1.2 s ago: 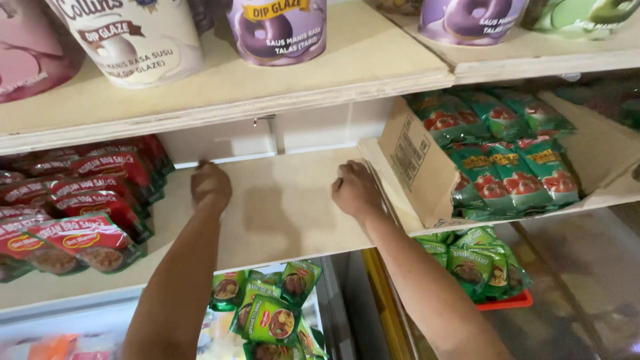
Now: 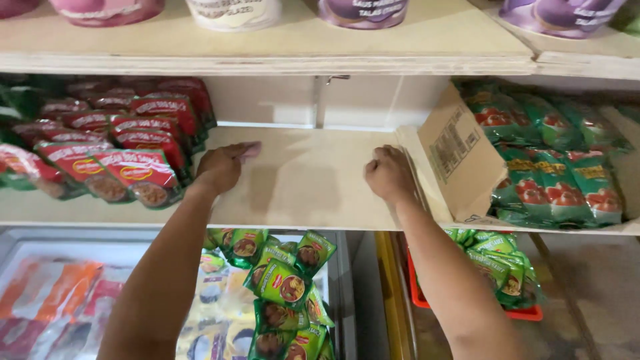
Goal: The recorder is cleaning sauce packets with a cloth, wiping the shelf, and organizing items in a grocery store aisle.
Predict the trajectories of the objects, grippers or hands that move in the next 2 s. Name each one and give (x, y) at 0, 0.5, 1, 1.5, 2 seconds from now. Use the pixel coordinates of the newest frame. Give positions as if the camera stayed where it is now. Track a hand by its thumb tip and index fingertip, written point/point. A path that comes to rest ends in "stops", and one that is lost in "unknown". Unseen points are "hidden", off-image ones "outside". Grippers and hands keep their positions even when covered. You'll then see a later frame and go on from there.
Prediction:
small pink cloth: (250, 151) (273, 244) (239, 133) (294, 127) (353, 186)
left hand: (238, 159)/(248, 149) (267, 248)/(282, 243) (225, 133)/(234, 123) (291, 158)/(305, 140) (347, 189)/(362, 191)

